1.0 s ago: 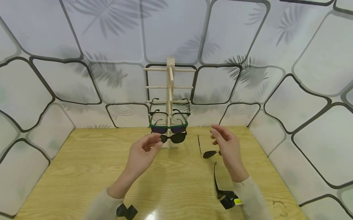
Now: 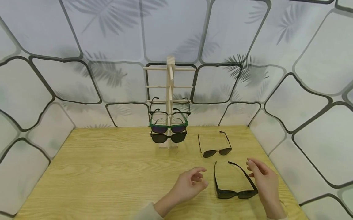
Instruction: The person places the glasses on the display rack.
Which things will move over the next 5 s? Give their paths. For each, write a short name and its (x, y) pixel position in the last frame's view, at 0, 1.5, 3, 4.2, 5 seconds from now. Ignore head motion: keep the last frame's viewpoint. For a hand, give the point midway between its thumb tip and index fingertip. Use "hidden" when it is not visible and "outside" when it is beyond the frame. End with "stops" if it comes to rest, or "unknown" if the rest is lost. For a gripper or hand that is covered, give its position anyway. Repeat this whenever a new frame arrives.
black thick-framed sunglasses: (237, 191) (236, 191) (236, 185) (223, 164) (211, 147)
left hand: (208, 176) (222, 189) (221, 181) (206, 158) (192, 138)
right hand: (247, 158) (246, 177) (248, 173) (240, 153) (233, 137)

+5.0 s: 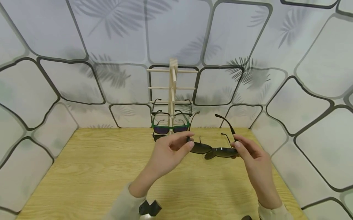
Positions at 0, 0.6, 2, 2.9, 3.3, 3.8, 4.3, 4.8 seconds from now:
black thick-framed sunglasses: (212, 148) (203, 136) (179, 115) (176, 109) (174, 105) (174, 101) stops
left hand: (194, 139) (183, 128) (158, 108) (156, 100) (154, 96) (154, 91) stops
right hand: (235, 139) (226, 127) (201, 106) (197, 99) (195, 97) (194, 93) stops

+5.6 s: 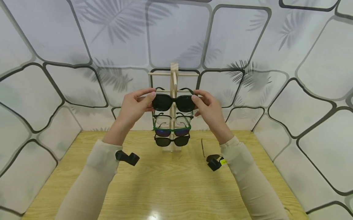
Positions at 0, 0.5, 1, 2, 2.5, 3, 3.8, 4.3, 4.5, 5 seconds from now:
left hand: (156, 92) (155, 91) (146, 102) (181, 144) (196, 158) (205, 162) (209, 159) (209, 160) (209, 160) (206, 158)
right hand: (192, 94) (194, 94) (206, 103) (222, 132) (229, 142) (234, 147) (233, 151) (232, 152) stops

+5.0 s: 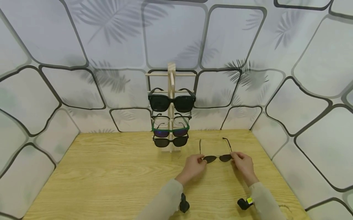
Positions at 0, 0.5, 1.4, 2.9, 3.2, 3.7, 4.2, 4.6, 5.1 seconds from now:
thin metal aviator sunglasses: (217, 156) (217, 156) (226, 142) (225, 112) (222, 107) (215, 102) (202, 96) (193, 93) (184, 90)
left hand: (206, 158) (204, 155) (209, 138) (201, 109) (197, 103) (189, 97) (175, 92) (165, 88) (158, 86)
right hand: (231, 153) (231, 152) (239, 137) (245, 107) (243, 102) (236, 95) (223, 89) (213, 86) (205, 84)

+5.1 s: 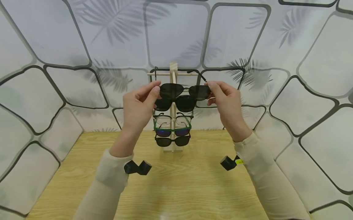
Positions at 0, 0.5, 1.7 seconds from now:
thin metal aviator sunglasses: (186, 90) (181, 86) (174, 84)
left hand: (160, 85) (155, 81) (151, 78)
right hand: (207, 83) (202, 81) (195, 81)

